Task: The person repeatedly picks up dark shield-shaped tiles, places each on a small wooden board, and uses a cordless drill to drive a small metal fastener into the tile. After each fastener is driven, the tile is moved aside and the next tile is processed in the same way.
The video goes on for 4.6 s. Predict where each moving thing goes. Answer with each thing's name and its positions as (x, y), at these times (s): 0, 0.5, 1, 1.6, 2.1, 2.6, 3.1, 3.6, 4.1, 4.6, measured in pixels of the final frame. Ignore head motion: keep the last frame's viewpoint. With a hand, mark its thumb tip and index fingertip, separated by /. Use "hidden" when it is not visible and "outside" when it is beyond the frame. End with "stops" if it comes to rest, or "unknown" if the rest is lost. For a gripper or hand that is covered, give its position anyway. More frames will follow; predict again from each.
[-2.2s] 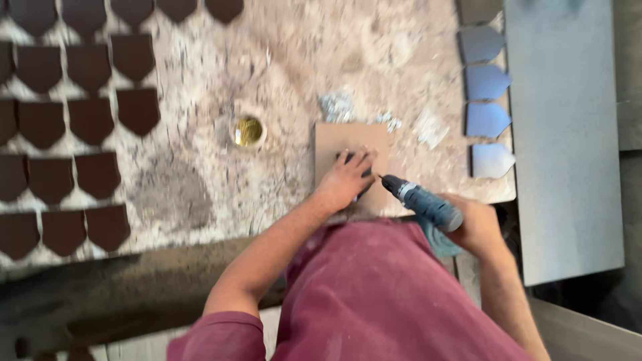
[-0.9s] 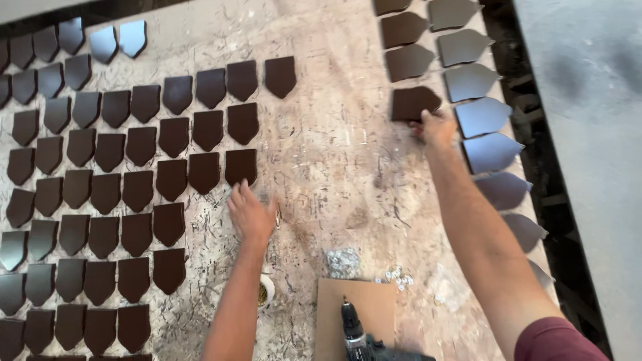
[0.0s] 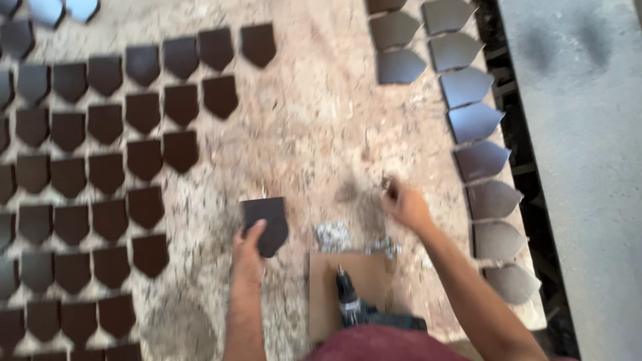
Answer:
teal cordless drill: (355, 309) (365, 279) (499, 312) (472, 332) (455, 321) (437, 310) (420, 299) (427, 294) (424, 301) (477, 287)
dark shield-shaped tile: (266, 225) (319, 263) (347, 272) (362, 274) stops
left hand: (260, 219)/(262, 208) (306, 261)/(303, 249) (337, 281)/(319, 271) (264, 238)/(259, 238) (325, 235)/(320, 231) (360, 217)/(356, 211) (315, 284)/(323, 276) (341, 269)/(348, 267) (355, 269)/(360, 269) (394, 207)/(391, 200)
right hand: (381, 194)/(387, 181) (386, 320)/(386, 281) (467, 345)/(481, 318) (446, 352)/(452, 343) (331, 320)/(332, 308) (316, 339)/(314, 326) (390, 326)/(392, 312) (410, 326)/(409, 314) (418, 327)/(424, 313) (464, 306)/(473, 299)

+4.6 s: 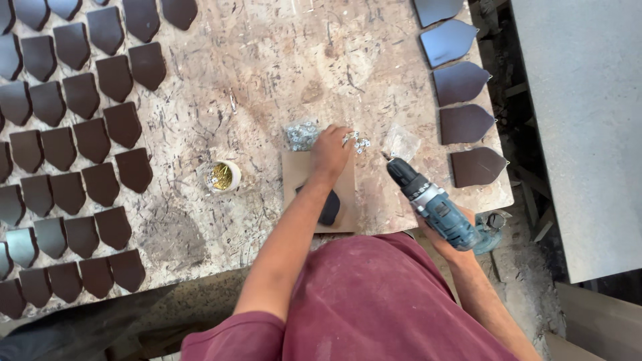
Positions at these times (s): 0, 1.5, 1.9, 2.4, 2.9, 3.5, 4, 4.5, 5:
teal cordless drill: (434, 207) (429, 227) (414, 224) (404, 219) (393, 218) (413, 219) (370, 204) (358, 218) (358, 218)
dark shield-shaped tile: (326, 206) (320, 190) (319, 194) (319, 195) (323, 195) (324, 200) (331, 216) (383, 114) outside
left hand: (352, 140)/(348, 134) (337, 218)/(334, 213) (338, 219)/(334, 213) (343, 218)/(336, 210) (346, 221)/(337, 204) (343, 224)/(343, 200) (326, 205)/(336, 205) (349, 181)/(324, 161) (260, 178)/(251, 175)
right hand: (415, 217)/(423, 210) (401, 249)/(403, 233) (397, 247)/(400, 232) (384, 243)/(386, 228) (373, 236)/(377, 227) (407, 252)/(400, 232) (396, 229)/(382, 197) (393, 116)/(390, 118) outside

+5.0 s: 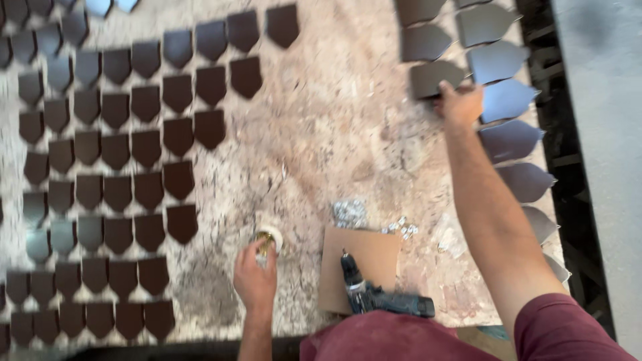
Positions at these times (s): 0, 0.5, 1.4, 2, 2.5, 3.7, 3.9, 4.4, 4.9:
teal cordless drill: (363, 294) (363, 294) (398, 273) (395, 245) (418, 287) (517, 296) (517, 310) (476, 333) (487, 349)
dark shield-shaped tile: (436, 79) (418, 76) (418, 76) (418, 76) (418, 76) (418, 76) (418, 76) hidden hidden
dark shield-shaped tile: (210, 128) (210, 128) (210, 128) (210, 128) (210, 128) (203, 125) (237, 150) (339, 278) (355, 274)
left hand: (273, 250)/(265, 245) (260, 239)/(255, 238) (294, 265)/(292, 258) (305, 270)/(311, 265) (333, 271)/(339, 263) (229, 128)/(201, 121) (239, 150)/(246, 147) (345, 286)/(322, 254) (384, 194)/(381, 190)
right hand: (444, 86)/(460, 87) (407, 224)/(412, 219) (365, 314)/(371, 283) (314, 302)/(321, 281) (382, 314)/(391, 307) (453, 286)/(464, 273) (451, 294)/(459, 283) (433, 345)/(443, 343) (453, 358)/(462, 358)

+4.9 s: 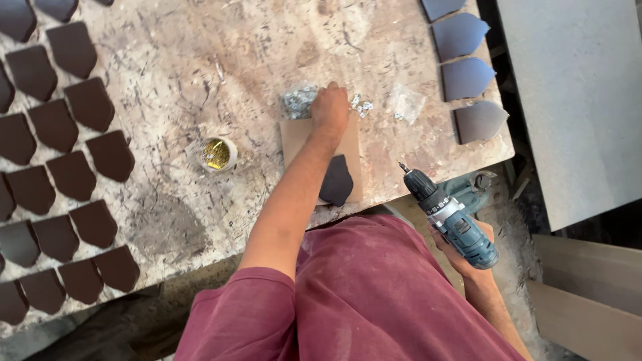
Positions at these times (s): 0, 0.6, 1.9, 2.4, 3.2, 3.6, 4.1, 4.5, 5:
teal cordless drill: (452, 221) (461, 213) (431, 231) (408, 224) (392, 219) (379, 223) (383, 211) (402, 195) (369, 183)
small silver metal hanger: hidden (344, 118) (342, 203) (343, 196) (346, 198) (351, 201) (351, 197) (343, 209) hidden
left hand: (345, 103)/(341, 100) (345, 128)/(345, 126) (341, 208)/(339, 200) (343, 203)/(340, 195) (346, 201)/(342, 194) (350, 206)/(344, 188) (350, 206)/(345, 185) (342, 211)/(342, 167) (341, 207)/(334, 167)
right hand: (431, 229)/(438, 227) (439, 220)/(447, 215) (417, 243)/(424, 230) (405, 239)/(410, 224) (396, 232)/(398, 219) (388, 228)/(393, 221) (404, 212)/(395, 202) (420, 212)/(411, 188) (395, 185)/(381, 166)

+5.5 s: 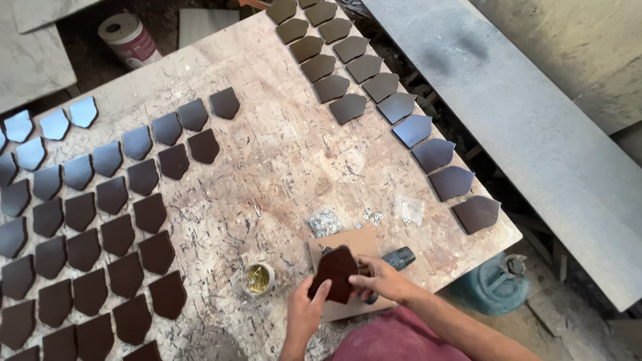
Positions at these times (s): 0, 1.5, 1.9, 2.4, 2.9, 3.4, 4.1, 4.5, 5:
teal cordless drill: (385, 269) (385, 269) (326, 286) (357, 272) (362, 305) (357, 298) (355, 313) (355, 314) (422, 285)
dark shield-shaped tile: (336, 274) (341, 137) stops
dark shield-shaped tile: (204, 146) (202, 158) (285, 264) (296, 289) (313, 284) stops
left hand: (327, 281)/(321, 279) (217, 158)/(192, 158) (275, 262)/(268, 256) (296, 288)/(272, 273) (227, 270)/(229, 270) (243, 277)/(245, 272) (278, 301)/(278, 292) (288, 296)/(293, 286) (342, 220)/(347, 212)
right hand: (353, 278)/(351, 266) (374, 166)/(387, 170) (359, 298)/(341, 273) (376, 295)/(371, 261) (362, 321)/(367, 302) (358, 320)/(356, 304) (356, 331)/(359, 319) (359, 330)/(358, 314) (413, 304)/(416, 297)

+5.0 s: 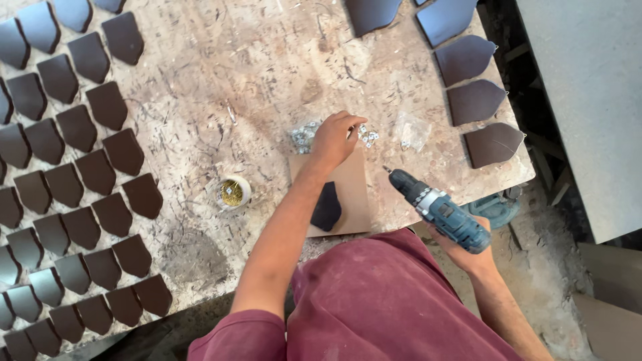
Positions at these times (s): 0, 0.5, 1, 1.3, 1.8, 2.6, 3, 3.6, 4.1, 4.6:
teal cordless drill: (442, 213) (459, 204) (450, 222) (446, 236) (438, 250) (401, 262) (399, 262) (407, 249) (419, 245) (411, 245)
dark shield-shaped tile: (326, 207) (326, 207) (326, 207) (326, 207) (326, 207) (326, 207) (326, 207) (326, 207) (328, 188) (324, 190)
small silver metal hanger: hidden hidden (316, 218) (313, 219) (313, 219) (313, 219) (313, 219) (313, 219) (326, 201) (328, 214)
left hand: (356, 131)/(363, 120) (345, 141)/(343, 138) (323, 210)/(327, 205) (270, 190)/(272, 187) (241, 176)/(243, 177) (310, 237)/(311, 231) (313, 242)/(312, 237) (313, 224)/(308, 205) (331, 203)/(327, 197) (335, 219)/(330, 212)
right hand: (428, 229)/(432, 222) (442, 216)/(444, 207) (427, 237)/(433, 228) (419, 252)/(425, 243) (414, 265)/(420, 260) (386, 281)/(389, 269) (384, 280)/(387, 267) (393, 268)/(395, 260) (401, 262)/(405, 253) (398, 264)/(401, 250)

